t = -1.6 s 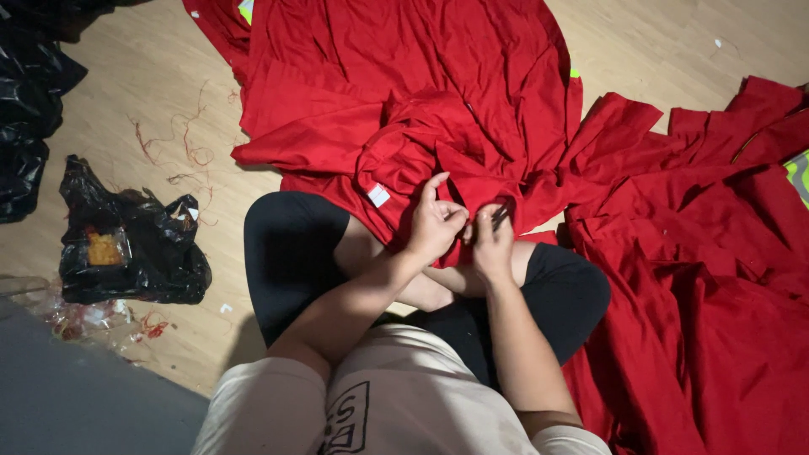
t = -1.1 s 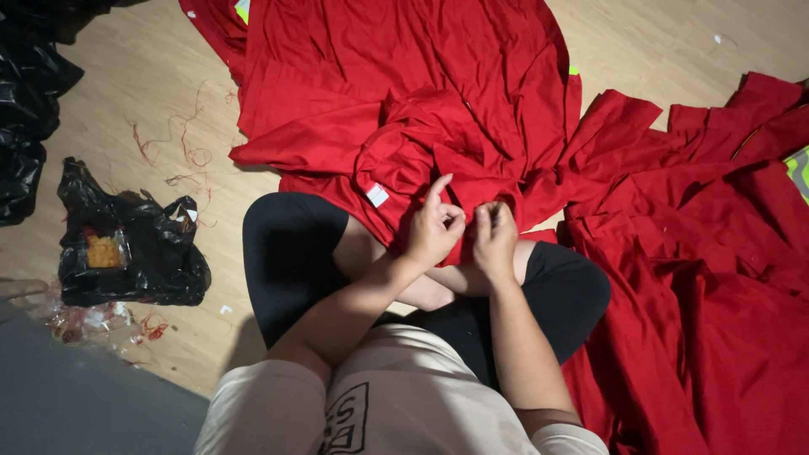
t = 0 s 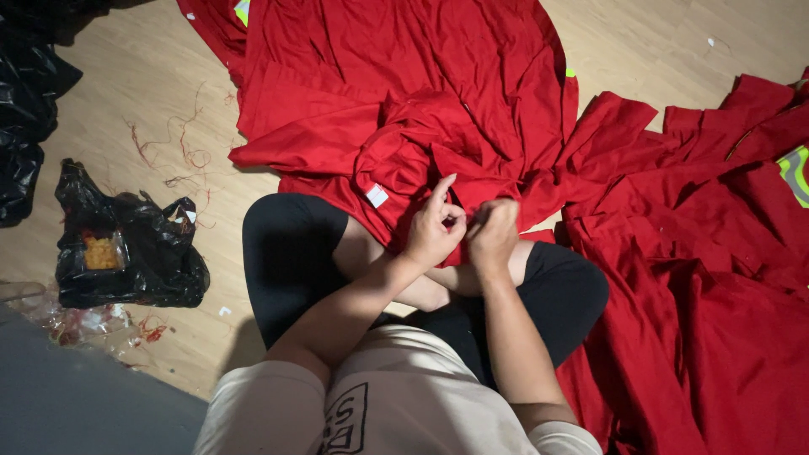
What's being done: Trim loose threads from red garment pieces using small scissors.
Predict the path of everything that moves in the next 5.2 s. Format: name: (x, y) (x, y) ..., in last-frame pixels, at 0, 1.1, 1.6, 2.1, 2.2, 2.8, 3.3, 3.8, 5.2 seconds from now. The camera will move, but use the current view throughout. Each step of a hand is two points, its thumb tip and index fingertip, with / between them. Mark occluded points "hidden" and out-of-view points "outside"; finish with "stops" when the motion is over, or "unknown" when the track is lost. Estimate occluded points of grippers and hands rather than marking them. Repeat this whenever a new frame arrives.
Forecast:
small black scissors: (478, 224) (494, 215) (485, 226) (485, 220) (481, 224) (466, 224) (497, 216) (464, 225) (518, 211)
left hand: (462, 220)/(454, 175) (462, 222)/(454, 175) (453, 206)/(424, 165) (453, 215)/(423, 166) (453, 216)/(422, 167) (456, 223)/(436, 169) (455, 215)/(428, 168) (457, 220)/(433, 170) (450, 219)/(427, 169)
right hand: (485, 213)/(482, 212) (496, 207)/(495, 206) (471, 220)/(472, 216) (474, 216)/(473, 214) (469, 219)/(469, 218) (462, 226)/(465, 222) (477, 213)/(472, 217) (458, 223)/(468, 221) (513, 202)/(501, 220)

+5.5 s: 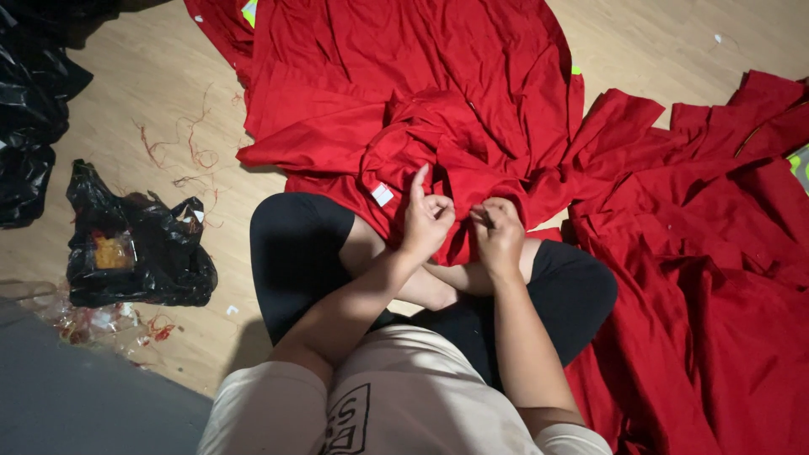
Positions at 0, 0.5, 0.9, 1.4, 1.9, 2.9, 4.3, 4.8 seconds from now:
small black scissors: (484, 219) (481, 215) (481, 215) (478, 214) (476, 215) (464, 223) (483, 225) (500, 217)
left hand: (449, 211)/(422, 167) (437, 198)/(409, 165) (454, 211)/(424, 164) (447, 217)/(417, 170) (441, 218)/(415, 171) (447, 223)/(426, 173) (449, 210)/(426, 172) (460, 202)/(462, 211)
right hand: (471, 213)/(474, 208) (471, 211)/(471, 205) (472, 212)/(469, 206) (468, 212)/(467, 205) (463, 214)/(465, 208) (455, 225)/(459, 220) (466, 216)/(467, 213) (477, 210)/(482, 210)

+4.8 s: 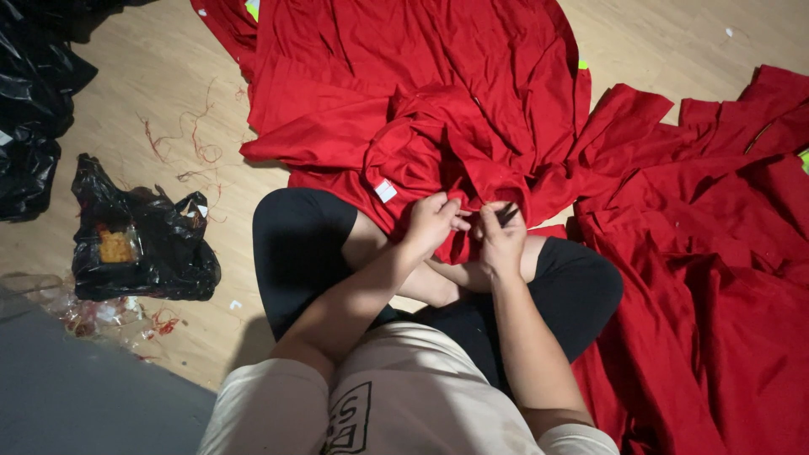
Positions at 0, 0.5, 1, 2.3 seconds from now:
small black scissors: (506, 214) (501, 210) (511, 218) (488, 229)
left hand: (465, 199)/(467, 208) (459, 210)/(460, 213) (431, 173)/(427, 176) (463, 196)/(452, 185)
right hand: (482, 207)/(488, 206) (484, 202)/(492, 204) (486, 212)/(504, 208) (503, 206)/(491, 214)

